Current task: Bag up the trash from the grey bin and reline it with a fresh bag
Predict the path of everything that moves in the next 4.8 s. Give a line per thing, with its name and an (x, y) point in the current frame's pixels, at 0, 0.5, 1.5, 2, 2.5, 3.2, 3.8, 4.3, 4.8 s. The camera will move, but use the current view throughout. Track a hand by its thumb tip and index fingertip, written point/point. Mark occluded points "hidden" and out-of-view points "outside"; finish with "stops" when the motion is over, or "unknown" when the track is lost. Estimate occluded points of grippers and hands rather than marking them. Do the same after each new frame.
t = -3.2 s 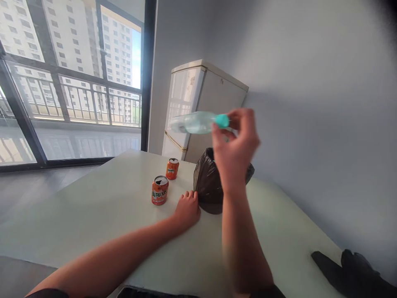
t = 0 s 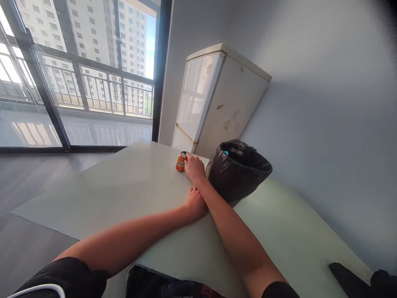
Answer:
orange soda can: (181, 162) (182, 155) (253, 163) (253, 163) (253, 163) hidden hidden hidden hidden
filled black trash bag: (239, 171) (239, 171) (255, 156) (227, 161) (236, 159) (246, 144) (240, 149) (241, 147) (243, 142)
left hand: (208, 200)/(210, 195) (205, 197)/(208, 194) (210, 131)/(211, 133) (215, 133)/(204, 144) (217, 136)/(211, 138) (194, 119)/(189, 116) (200, 175)/(205, 173) (221, 163)/(218, 162) (218, 117)/(217, 121)
right hand: (186, 161)/(186, 159) (194, 146)/(193, 149) (276, 152)/(270, 151) (258, 144)/(251, 155) (269, 146)/(275, 152) (297, 145)/(295, 141) (270, 156)/(266, 163) (276, 136)/(266, 140) (313, 121)/(288, 133)

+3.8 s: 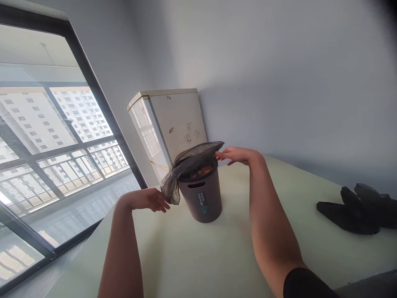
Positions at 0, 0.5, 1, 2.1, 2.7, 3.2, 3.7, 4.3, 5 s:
filled black trash bag: (192, 163) (192, 161) (187, 159) (183, 170) (180, 175) (185, 176) (182, 178) (179, 176) (179, 174)
left hand: (163, 211)/(170, 205) (173, 190)/(178, 187) (152, 155)/(157, 155) (176, 162)/(175, 161) (170, 157)/(168, 159) (176, 162)/(181, 163) (172, 159)/(173, 170) (171, 159)/(172, 160) (161, 165)/(163, 166)
right hand: (214, 156)/(219, 160) (207, 139)/(206, 144) (209, 124)/(206, 137) (175, 147)/(179, 148) (172, 168)/(172, 157) (181, 163)/(180, 151) (180, 161)/(177, 165) (177, 164)/(183, 166) (201, 163)/(204, 165)

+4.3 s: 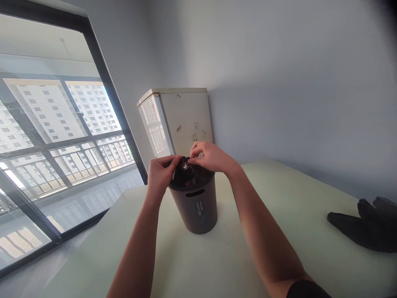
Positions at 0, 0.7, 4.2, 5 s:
filled black trash bag: (190, 174) (189, 172) (236, 216) (236, 216)
fresh black trash bag: (366, 225) (366, 225) hidden (216, 181)
left hand: (182, 157)/(183, 157) (171, 161)/(172, 163) (174, 163)/(180, 163) (190, 164)/(188, 175)
right hand: (188, 162)/(194, 164) (210, 162)/(213, 165) unknown

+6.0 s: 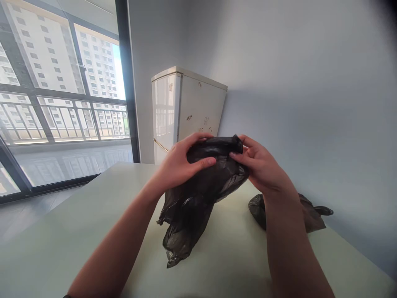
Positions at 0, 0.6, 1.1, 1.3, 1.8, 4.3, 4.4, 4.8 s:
fresh black trash bag: (198, 190) (213, 193) (224, 193) (225, 186) (227, 200) (200, 177) (205, 178) (197, 169)
left hand: (213, 155)/(213, 142) (206, 145)/(197, 162) (210, 165)/(216, 147) (211, 152)/(210, 130) (231, 172)/(214, 125) (179, 160)/(185, 158) (179, 164)/(180, 157) (174, 142)/(176, 142)
right hand: (232, 152)/(234, 147) (251, 139)/(250, 145) (265, 135)/(263, 139) (250, 137)/(257, 123) (221, 164)/(219, 159) unknown

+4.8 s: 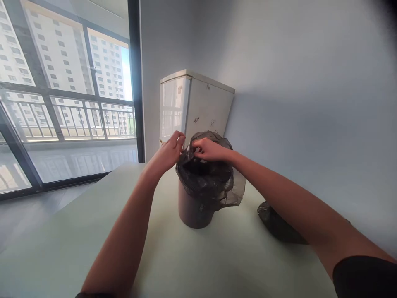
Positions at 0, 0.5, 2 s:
fresh black trash bag: (208, 172) (203, 169) (198, 175)
left hand: (186, 144)/(187, 144) (167, 174)/(171, 175) (172, 185)/(175, 183)
right hand: (195, 155)/(190, 156) (202, 148)/(203, 154) (213, 188)/(214, 184)

